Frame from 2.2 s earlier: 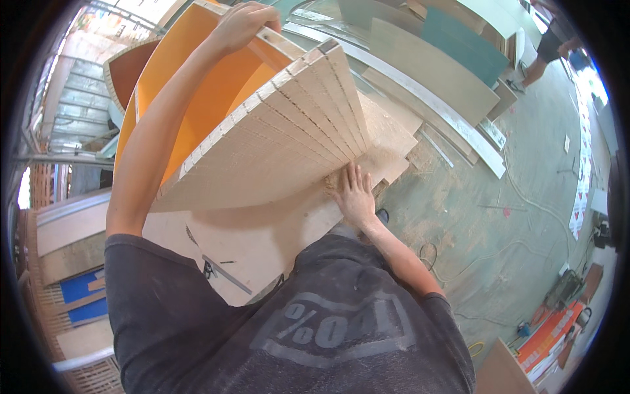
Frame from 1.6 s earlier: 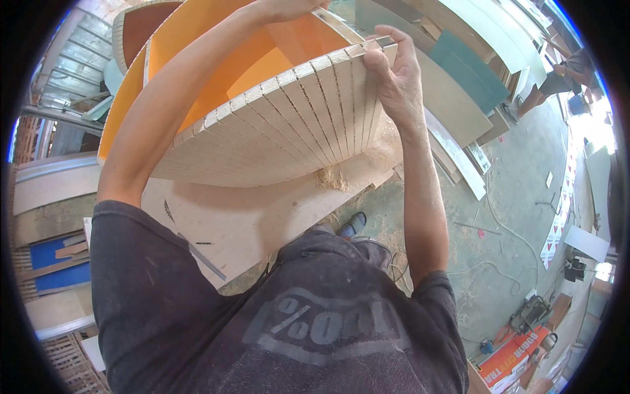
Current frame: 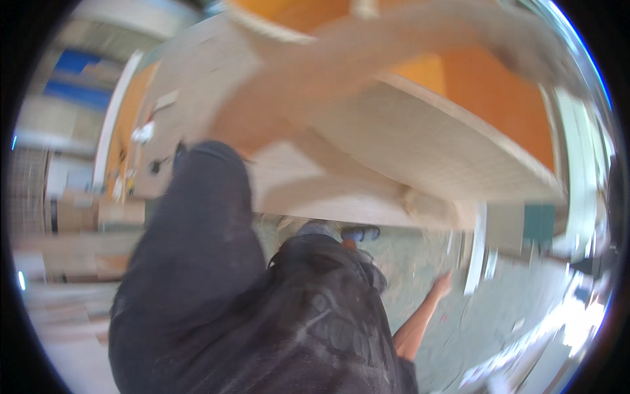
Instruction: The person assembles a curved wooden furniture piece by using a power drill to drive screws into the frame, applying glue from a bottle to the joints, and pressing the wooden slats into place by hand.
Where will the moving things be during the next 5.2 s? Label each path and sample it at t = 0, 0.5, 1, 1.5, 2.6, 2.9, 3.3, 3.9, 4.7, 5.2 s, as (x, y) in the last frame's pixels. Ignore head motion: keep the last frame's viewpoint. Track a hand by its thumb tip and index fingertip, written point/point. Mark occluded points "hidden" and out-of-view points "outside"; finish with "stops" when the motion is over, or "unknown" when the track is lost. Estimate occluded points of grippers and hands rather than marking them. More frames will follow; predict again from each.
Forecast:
curved slatted wooden furniture piece with orange interior: (443, 103) (399, 64) (399, 64) (399, 64) (399, 64) (399, 64) (399, 64) (399, 64) (403, 82) (405, 82)
small white glue bottle: hidden (132, 180) (132, 180) (132, 180) (233, 282) (295, 349) (399, 364) (538, 250) (551, 225) (557, 225)
left hand: (581, 82)/(576, 77) (282, 242)/(279, 237) (217, 257)/(217, 252) (190, 263)/(193, 266) (172, 233)/(172, 229) (237, 249)/(239, 245) (294, 260)/(303, 251) (508, 102)/(506, 96) (494, 104)/(471, 102) (496, 105)/(472, 102)
right hand: (442, 273)/(446, 270) (376, 290)/(380, 295) (305, 243)/(314, 253) (162, 200)/(164, 200) (233, 282)/(241, 280) (293, 348)/(302, 346) (397, 365)/(413, 351) (531, 244)/(530, 244) (542, 219)/(540, 225) (550, 218)/(547, 223)

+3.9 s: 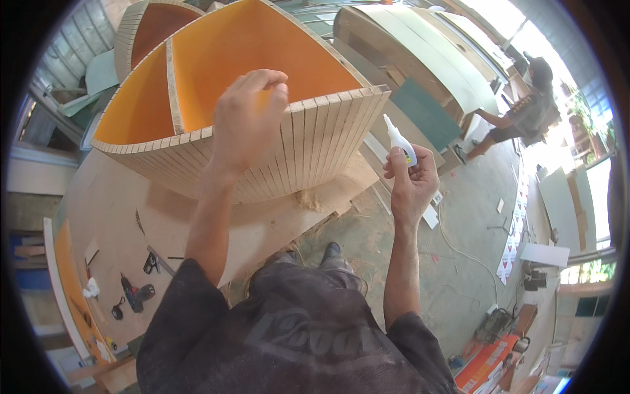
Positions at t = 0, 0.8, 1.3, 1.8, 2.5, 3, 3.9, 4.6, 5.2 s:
curved slatted wooden furniture piece with orange interior: (241, 108) (247, 119) stops
small white glue bottle: (401, 146) (395, 122) (399, 117) (399, 115) (402, 122) (392, 129) (395, 128) (378, 147) (379, 144)
left hand: (280, 85)/(283, 80) (286, 90)/(276, 101) (288, 89)/(277, 101) (290, 91)/(279, 100) (289, 91)/(279, 99) (289, 90)/(276, 96) (288, 90)/(274, 101) stops
right hand: (397, 148)/(401, 149) (390, 125)/(396, 131) (395, 118)/(400, 124) (395, 115)/(399, 120) (402, 124)/(404, 129) (389, 130)/(393, 135) (390, 129)/(395, 133) (374, 149)/(378, 153) (375, 146)/(380, 152)

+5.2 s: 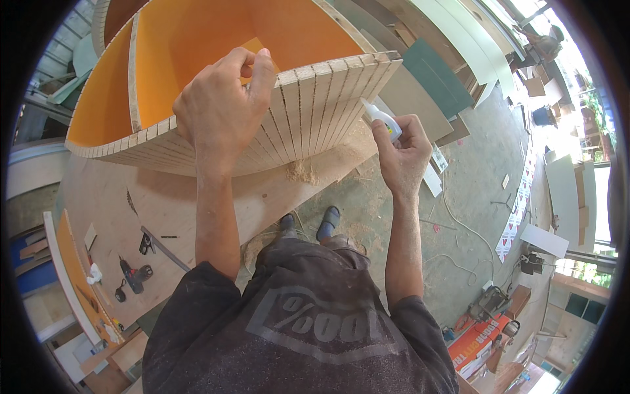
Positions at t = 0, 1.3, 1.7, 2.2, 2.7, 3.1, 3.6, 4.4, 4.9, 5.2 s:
small white glue bottle: (384, 122) (393, 116) (393, 114) (391, 117) (391, 125) (367, 139) (368, 136) (361, 141) stops
right hand: (380, 122)/(385, 129) (388, 114)/(395, 121) (387, 111)/(395, 119) (386, 116)/(392, 122) (385, 125)/(389, 130) (362, 140)/(367, 146) (363, 137)/(369, 142) (357, 144)/(363, 147) stops

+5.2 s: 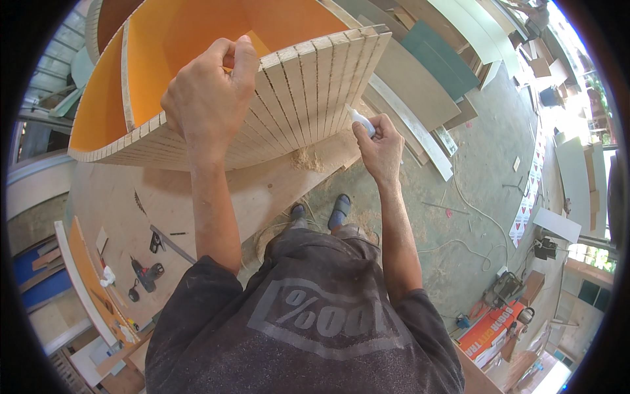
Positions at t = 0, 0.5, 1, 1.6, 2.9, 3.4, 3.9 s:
curved slatted wooden furniture piece with orange interior: (229, 79) (230, 79) (230, 78) (231, 79) (251, 84) (238, 86) (237, 87)
small white glue bottle: (362, 123) (356, 133) (356, 132) (356, 132) (347, 138) (352, 134) (352, 139)
left hand: (244, 42)/(235, 63) (241, 42)/(233, 62) (248, 41)/(235, 60) (242, 42)/(234, 63) (236, 39)/(226, 73) (241, 40)/(229, 65) (241, 40)/(229, 66)
right hand: (358, 124)/(366, 129) (352, 135)/(356, 138) (351, 133)/(357, 136) (352, 133)/(357, 137) (344, 140)/(348, 141) (349, 134)/(352, 138) (349, 141)/(352, 142)

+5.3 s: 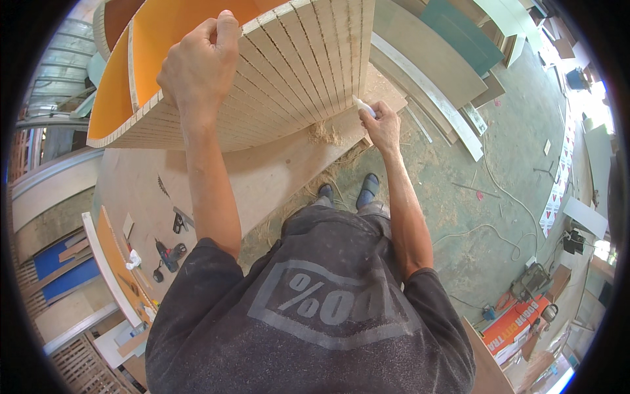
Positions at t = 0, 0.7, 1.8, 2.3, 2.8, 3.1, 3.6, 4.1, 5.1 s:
curved slatted wooden furniture piece with orange interior: (232, 59) (232, 59) (231, 59) (232, 59) (232, 58) (231, 59) (237, 54) (243, 50) (275, 32)
small white glue bottle: (365, 108) (363, 112) (364, 113) (363, 113) (365, 114) (362, 120) (371, 116) (370, 114) (391, 111)
left hand: (227, 16)/(223, 39) (227, 15)/(223, 38) (226, 16)/(224, 40) (228, 15)/(224, 39) (227, 15)/(223, 41) (225, 16)/(222, 44) (231, 16)/(223, 47) (271, 45)/(231, 49) outside
right hand: (363, 112)/(368, 114) (361, 115)/(366, 117) (362, 116)/(367, 119) (361, 116)/(366, 118) (363, 116)/(367, 120) (361, 122)/(366, 124) (366, 117)/(368, 118) (369, 116)/(367, 113) (392, 112)/(388, 111)

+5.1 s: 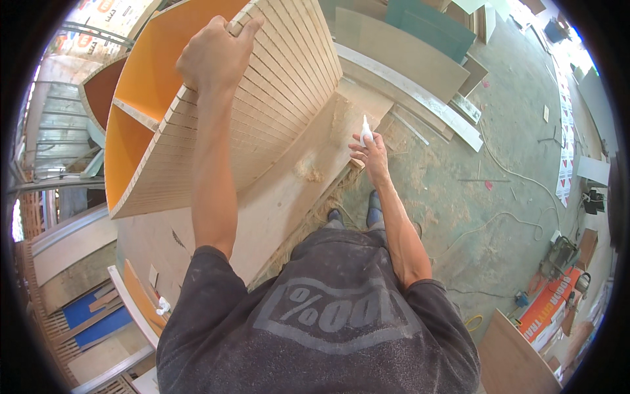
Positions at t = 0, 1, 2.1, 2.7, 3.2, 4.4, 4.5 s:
curved slatted wooden furniture piece with orange interior: (222, 103) (264, 72) (260, 71) (251, 72) (226, 71) (199, 103) (199, 105)
small white glue bottle: (366, 133) (365, 111) (334, 130) (354, 133) (367, 133) outside outside
left hand: (265, 22)/(225, 36) (259, 34)/(221, 52) (258, 34)/(218, 49) (267, 30)/(224, 46) outside/(269, 11) (169, 110)/(161, 117) (167, 111)/(159, 118)
right hand: (366, 135)/(364, 133) (362, 113)/(362, 111) (336, 136)/(338, 127) (353, 138)/(355, 131) (365, 138)/(367, 131) outside outside

